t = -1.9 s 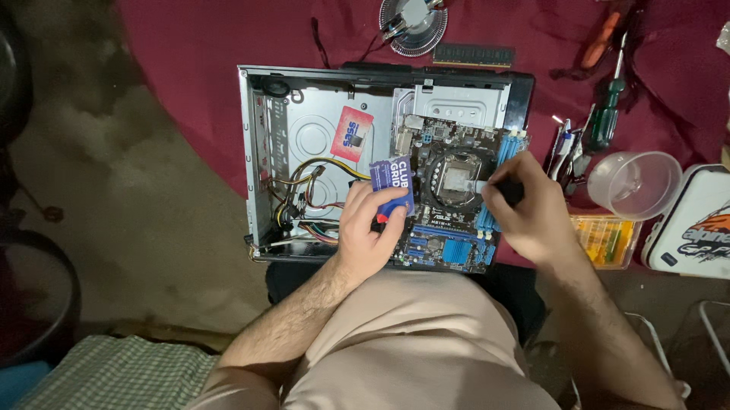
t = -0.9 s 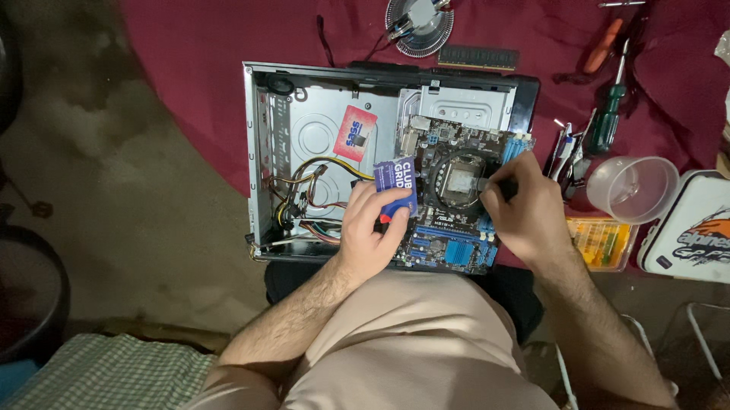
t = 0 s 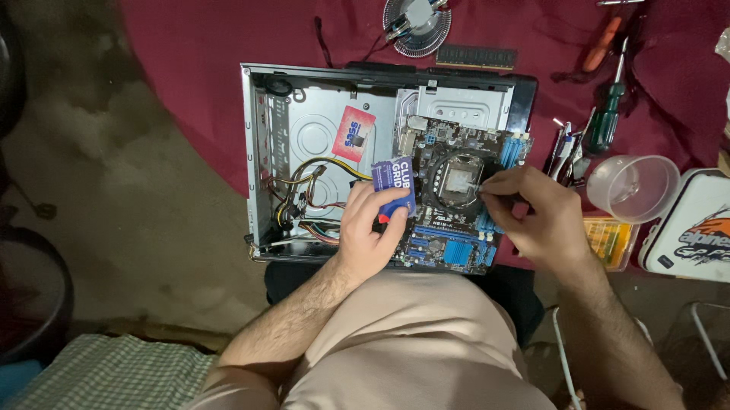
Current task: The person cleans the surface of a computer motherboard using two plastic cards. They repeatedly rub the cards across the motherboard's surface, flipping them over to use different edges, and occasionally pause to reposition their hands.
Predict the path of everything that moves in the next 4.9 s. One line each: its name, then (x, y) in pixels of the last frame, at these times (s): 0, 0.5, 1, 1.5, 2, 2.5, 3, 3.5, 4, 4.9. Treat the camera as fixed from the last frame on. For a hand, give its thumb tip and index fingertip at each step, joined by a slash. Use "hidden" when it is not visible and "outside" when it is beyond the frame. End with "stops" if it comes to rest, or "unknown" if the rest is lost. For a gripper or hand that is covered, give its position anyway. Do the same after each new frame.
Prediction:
blue Club Grido plastic card: (394, 188) (393, 188) (394, 188) (394, 188) (393, 188) (400, 201) (441, 236) stops
small grey paste applicator: (480, 189) (482, 183) (483, 183) (484, 183) (481, 185) (487, 186) (478, 211) (487, 224) (486, 226) (485, 231)
left hand: (401, 205)/(408, 190) (402, 204)/(407, 190) (401, 205)/(407, 189) (401, 204)/(407, 189) (397, 203)/(406, 190) (398, 213)/(374, 172) (441, 238)/(445, 234) (446, 234)/(446, 236) (446, 235)/(448, 239) (445, 236)/(449, 242)
right hand: (484, 195)/(486, 186) (483, 192)/(481, 195) (480, 187)/(484, 194) (491, 187)/(491, 197) (484, 185)/(486, 199) (498, 187)/(497, 183) (484, 217)/(492, 208) (490, 231)/(501, 227) (485, 232)/(498, 232) (486, 237)/(501, 237)

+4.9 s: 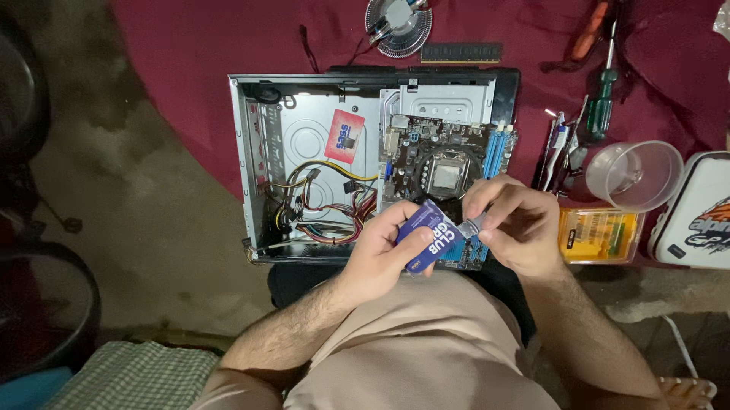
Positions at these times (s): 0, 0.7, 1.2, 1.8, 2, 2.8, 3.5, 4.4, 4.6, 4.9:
blue Club Grido plastic card: (427, 237) (425, 238) (422, 241) (425, 249) (425, 250) (424, 252) (416, 250) (413, 257) (392, 252) (363, 245)
small grey paste applicator: (471, 225) (458, 226) (459, 228) (460, 239) (462, 240) (463, 243) (491, 238) (515, 182) hidden hidden
left hand: (431, 232)/(436, 237) (425, 234)/(425, 239) (423, 237)/(423, 248) (428, 246)/(424, 255) (428, 247)/(424, 256) (429, 249)/(423, 261) (421, 246)/(420, 250) (413, 258)/(414, 258) (388, 254)/(392, 252) (359, 246)/(364, 246)
right hand: (473, 231)/(487, 231) (460, 212)/(462, 215) (461, 219)/(462, 215) (460, 249)/(478, 242) (461, 249)/(481, 238) (467, 248)/(481, 257) (483, 240)/(496, 235) (523, 189)/(525, 187) (484, 161)/(484, 162) (342, 146)/(335, 152)

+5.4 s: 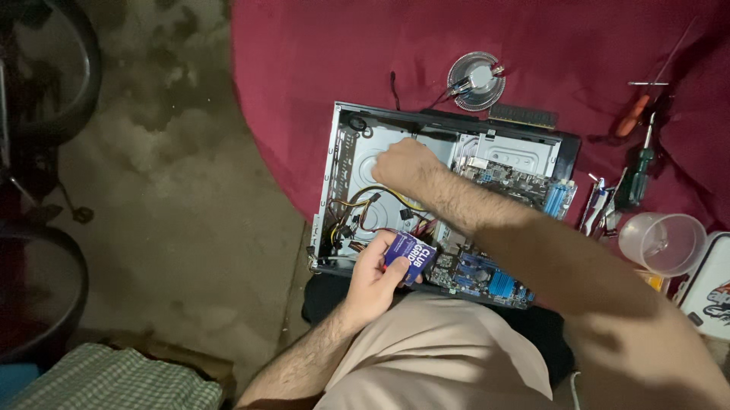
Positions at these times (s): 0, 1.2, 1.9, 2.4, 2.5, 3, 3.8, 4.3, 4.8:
blue Club Grido plastic card: (408, 257) (445, 283) (484, 314) (483, 312) (482, 314) (485, 315) (489, 327) (516, 349) (470, 280)
pink and white Sass plastic card: hidden (519, 257) (547, 291) (539, 293) (539, 295) (541, 304) (574, 325) (579, 350) (564, 265)
left hand: (407, 256)/(412, 257) (447, 276)/(448, 281) (490, 306)/(488, 310) (490, 302)/(489, 305) (489, 303)/(490, 306) (493, 306)/(494, 310) (489, 324)/(493, 322) (513, 351)/(521, 356) (470, 284)/(470, 277)
right hand: (395, 168)/(396, 181) (504, 265)/(491, 254) (529, 291)/(530, 291) (519, 296)/(530, 290) (518, 296)/(535, 294) (520, 306)/(528, 303) (554, 322)/(537, 333) (559, 356)/(538, 357) (553, 261)/(551, 254)

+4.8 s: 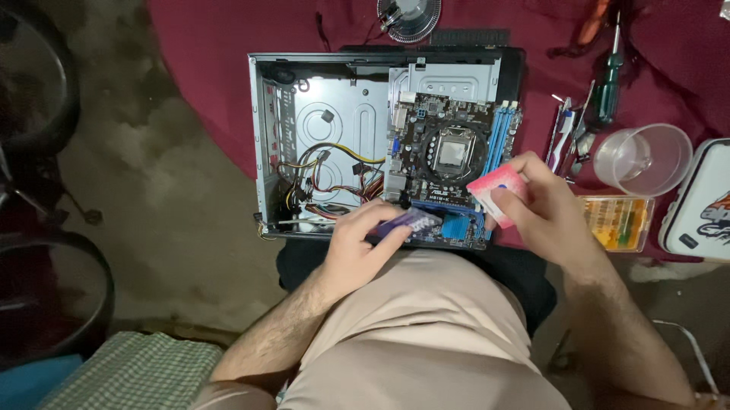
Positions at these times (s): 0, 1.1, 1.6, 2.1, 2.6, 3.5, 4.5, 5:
blue Club Grido plastic card: (407, 224) (437, 237) (441, 232) (436, 233) (435, 234) (438, 239) (410, 225) (405, 219)
pink and white Sass plastic card: (500, 195) (497, 265) (506, 247) (495, 242) (496, 243) (511, 231) (483, 156) (482, 149)
left hand: (407, 229)/(407, 222) (425, 250)/(429, 254) (431, 244)/(434, 246) (430, 245)/(432, 246) (430, 244)/(430, 249) (433, 255)/(437, 257) (403, 238)/(412, 240) (399, 231)/(411, 236)
right hand: (495, 193)/(494, 187) (479, 282)/(482, 263) (492, 252)/(510, 238) (483, 245)/(495, 230) (484, 244)/(497, 231) (500, 233)/(495, 205) (490, 166)/(476, 168) (474, 155)/(471, 156)

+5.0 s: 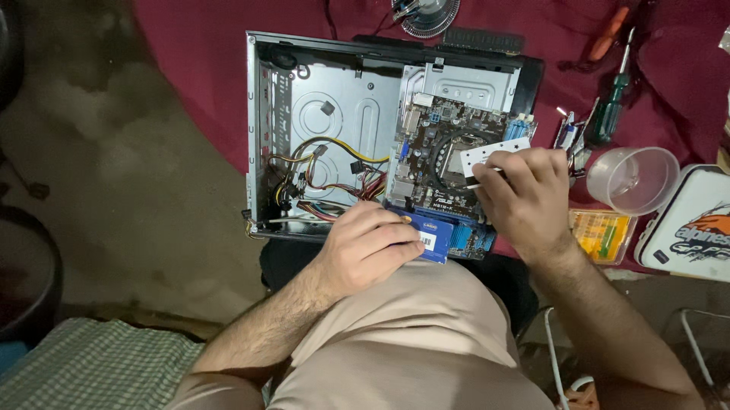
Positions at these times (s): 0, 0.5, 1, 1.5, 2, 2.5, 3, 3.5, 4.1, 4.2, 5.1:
blue Club Grido plastic card: (419, 235) (415, 239) (415, 237) (431, 197) (450, 168) (450, 171) (429, 181) (350, 142) (361, 140) stops
pink and white Sass plastic card: (494, 162) (495, 167) (498, 164) (500, 165) (498, 169) (499, 171) (511, 168) (490, 182) (484, 186) stops
left hand: (414, 249)/(421, 251) (410, 253)/(417, 254) (410, 252)/(416, 253) (436, 211)/(441, 212) (460, 178)/(461, 180) (461, 181)/(459, 185) (434, 197)/(437, 197) (348, 143)/(335, 124) (353, 149)/(360, 127) stops
right hand: (486, 167)/(482, 167) (479, 175)/(478, 174) (491, 160)/(489, 159) (493, 164)/(499, 137) (486, 166)/(488, 133) (497, 162)/(498, 134) (511, 168)/(518, 137) (475, 198)/(482, 181) (476, 196)/(476, 191) stops

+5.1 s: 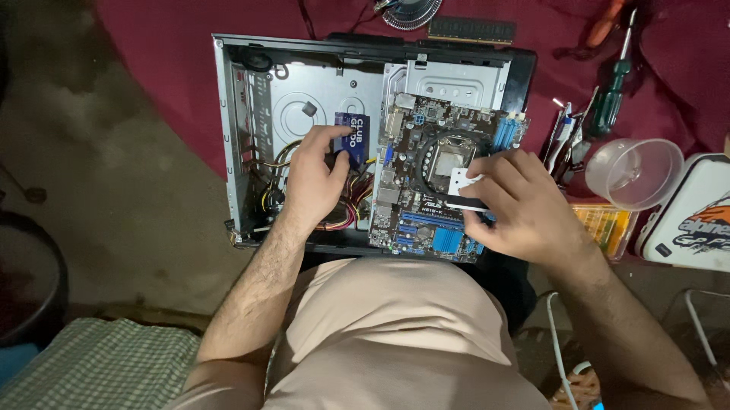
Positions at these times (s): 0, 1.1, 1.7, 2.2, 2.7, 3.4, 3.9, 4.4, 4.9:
blue Club Grido plastic card: (350, 141) (353, 141) (353, 141) (352, 140) (352, 140) (353, 141) (352, 140) (352, 141) (352, 126)
pink and white Sass plastic card: (472, 190) (478, 188) (498, 180) (470, 179) (472, 186) (464, 182) (480, 186) (502, 166) (493, 191)
right hand: (464, 198)/(466, 197) (468, 196)/(475, 195) (513, 177)/(493, 178) (461, 190)/(467, 171) (457, 196)/(468, 186) (456, 194)/(461, 184) (466, 186)/(483, 189) (489, 170)/(509, 158) (505, 191)/(499, 196)

